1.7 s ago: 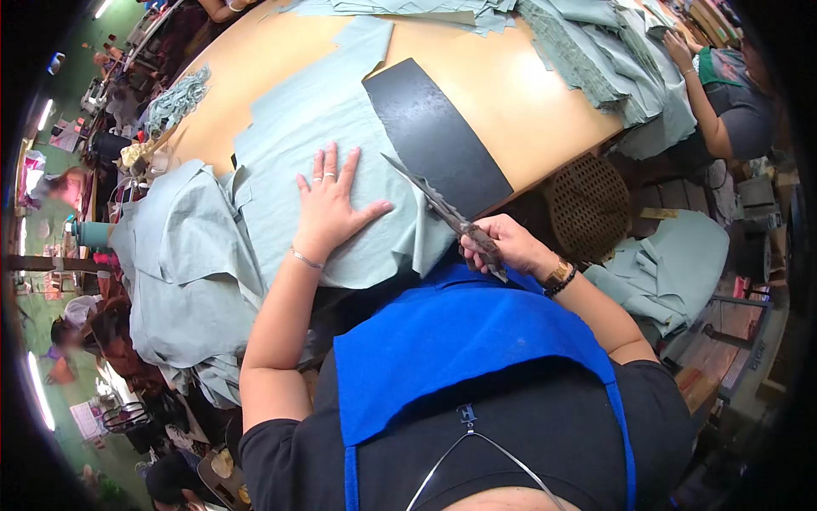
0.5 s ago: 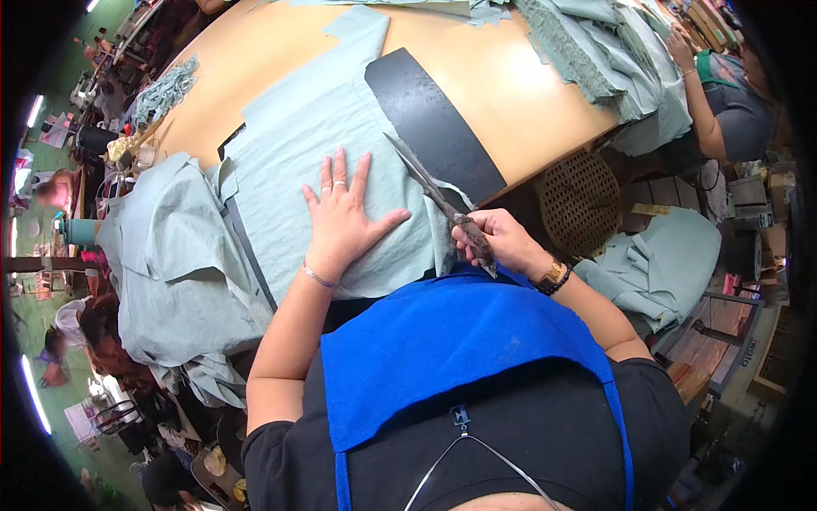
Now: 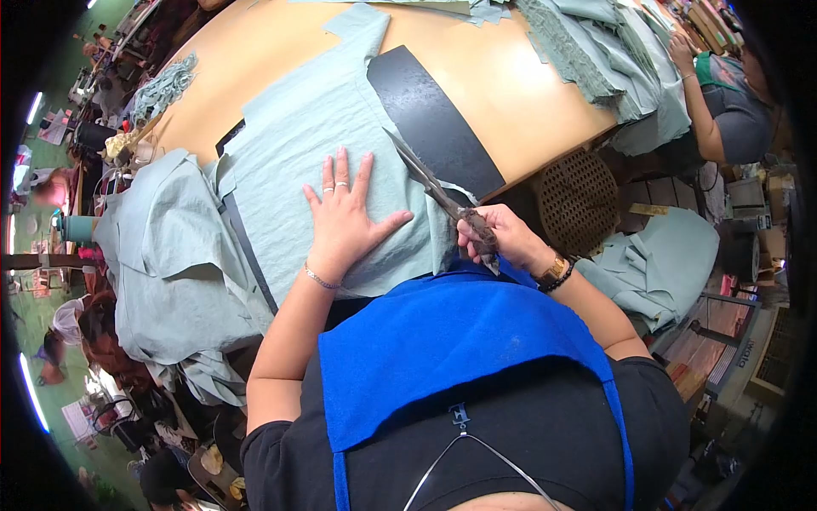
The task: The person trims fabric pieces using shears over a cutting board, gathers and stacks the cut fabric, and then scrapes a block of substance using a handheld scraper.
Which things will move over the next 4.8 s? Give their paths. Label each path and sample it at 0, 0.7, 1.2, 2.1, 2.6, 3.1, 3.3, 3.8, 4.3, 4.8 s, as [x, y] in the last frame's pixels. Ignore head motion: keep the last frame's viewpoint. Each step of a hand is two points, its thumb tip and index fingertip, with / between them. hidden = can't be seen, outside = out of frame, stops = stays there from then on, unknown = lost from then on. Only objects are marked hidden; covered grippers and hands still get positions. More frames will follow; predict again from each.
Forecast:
large metal shears: [452, 208] [448, 207] [444, 201] [446, 198] [447, 197] [447, 196] [446, 192] [458, 207] [456, 206] [463, 209]
pale green U-shaped fabric piece: [329, 172] [325, 177] [324, 187] hidden hidden hidden hidden [317, 177] [348, 178] [347, 186]
right hand: [457, 228]/[457, 240] [454, 227]/[455, 241] [454, 224]/[454, 235] [457, 212]/[461, 232] [455, 215]/[460, 231] [457, 215]/[463, 230] [454, 211]/[460, 225] [470, 236]/[472, 245] [476, 239]/[477, 246] [477, 236]/[479, 245]

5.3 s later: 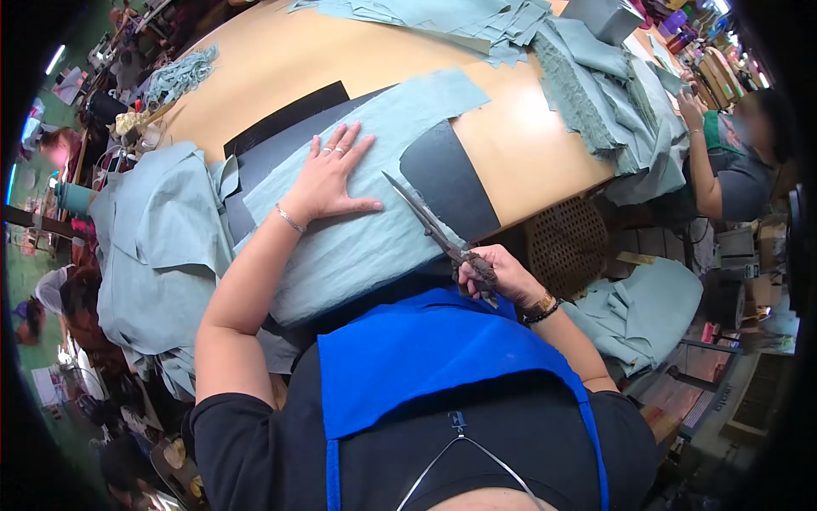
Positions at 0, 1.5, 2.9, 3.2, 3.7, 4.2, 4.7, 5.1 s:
pale green U-shaped fabric piece: hidden [367, 227] [372, 223] [374, 228] [379, 235] [373, 225] [382, 225] [395, 234]
right hand: [460, 268]/[462, 280] [462, 266]/[464, 278] [455, 258]/[449, 265] stops

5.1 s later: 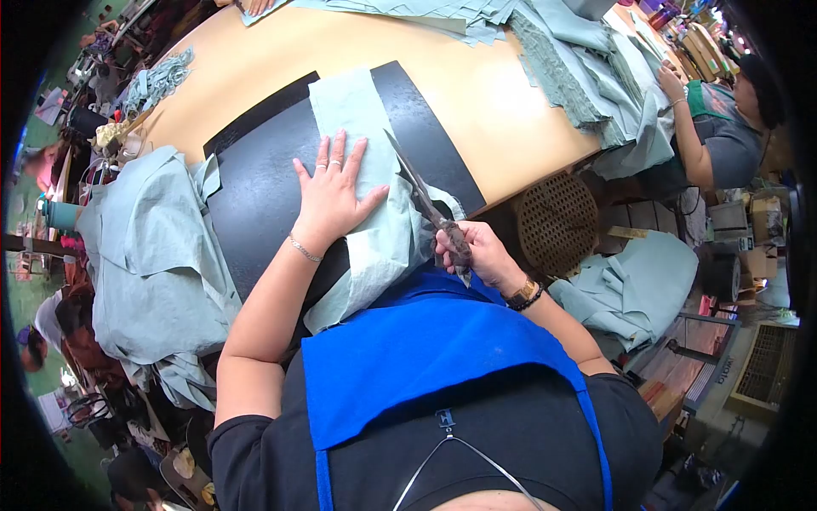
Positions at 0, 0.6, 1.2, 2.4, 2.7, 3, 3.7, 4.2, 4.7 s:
large metal shears: [433, 213] [434, 216] [434, 214] [434, 205] [436, 200] [460, 192] [471, 210] [476, 208] [476, 206]
pale green U-shaped fabric piece: [378, 220] [382, 220] [388, 221] [393, 223] [391, 220] [329, 218] [349, 240] [349, 244] [349, 248]
right hand: [438, 236]/[435, 247] [436, 238]/[432, 248] [437, 237]/[434, 249] [436, 224]/[430, 234] [436, 221]/[430, 231] [461, 215]/[454, 226] [501, 230]/[495, 254] [495, 234]/[500, 243] [492, 229]/[498, 239]

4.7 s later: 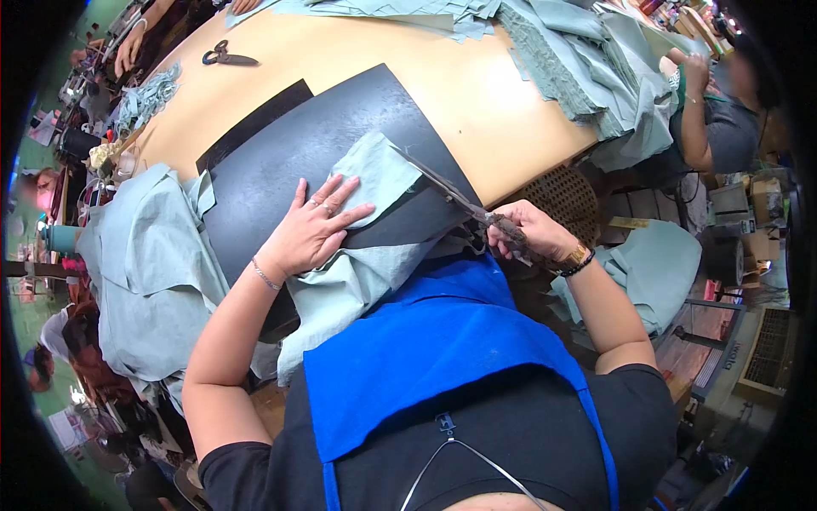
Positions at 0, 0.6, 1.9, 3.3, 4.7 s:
large metal shears: [471, 208] [474, 208] [466, 134] [375, 118] [487, 184]
pale green U-shaped fabric piece: [345, 258] hidden [332, 237] [299, 233] [301, 125]
right hand: [488, 231]/[495, 241] [489, 231]/[490, 240] [470, 176]/[462, 175] [408, 155]/[418, 143] [492, 230]/[486, 232]

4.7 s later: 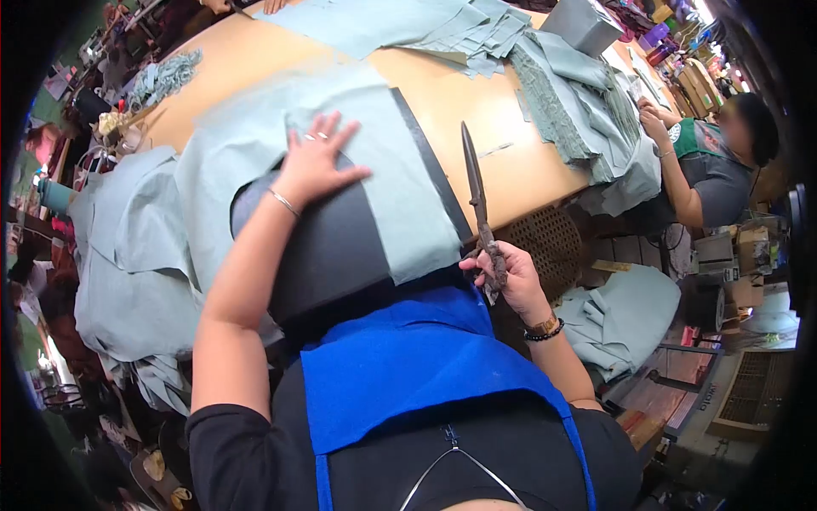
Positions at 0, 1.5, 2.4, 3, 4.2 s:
large metal shears: [481, 215] [464, 265] [455, 249] [453, 243] [449, 239]
pale green U-shaped fabric piece: [313, 134] [330, 127] [327, 130] [326, 128] hidden
left hand: [364, 175]/[352, 125] [388, 205]/[369, 147] [392, 217]/[363, 149] [395, 222]/[366, 153] unknown
right hand: [481, 258]/[475, 260] [475, 302]/[473, 309] [469, 284]/[469, 293] [466, 278]/[465, 287] [461, 270]/[460, 278]

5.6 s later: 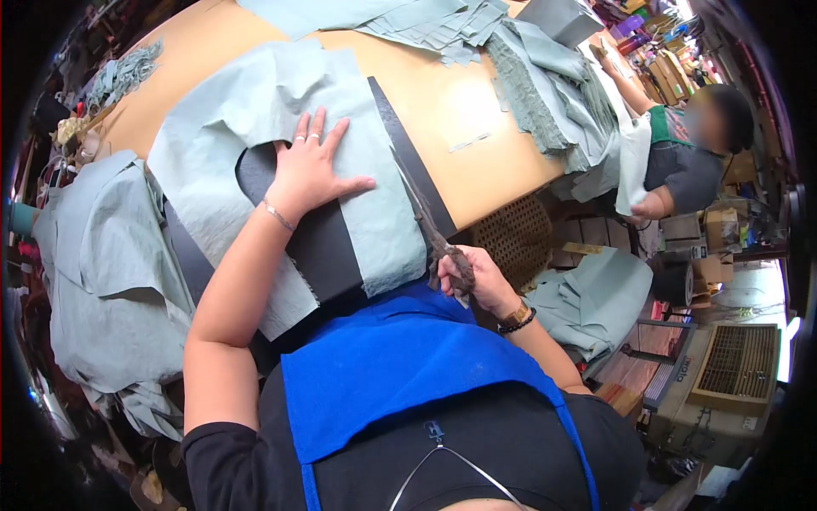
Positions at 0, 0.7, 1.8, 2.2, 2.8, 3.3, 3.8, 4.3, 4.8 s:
large metal shears: [434, 235] [426, 225] [428, 227] [424, 235] [398, 237] [395, 235] [390, 234] [392, 241] [396, 239]
pale green U-shaped fabric piece: [300, 128] [283, 149] [303, 151] [313, 144] [294, 146] [286, 152] [284, 154] [285, 155] hidden
left hand: [370, 185]/[344, 122] [378, 214]/[350, 144] [363, 204]/[339, 136] [367, 209]/[341, 138] [349, 193]/[324, 131] [338, 192]/[312, 130] stops
right hand: [442, 258]/[440, 270] [441, 252]/[437, 265] [438, 249]/[435, 267] [435, 264]/[434, 276] [417, 269]/[414, 290] [410, 263]/[405, 286] [397, 264]/[397, 279] [401, 276]/[399, 284] [401, 273]/[397, 280]

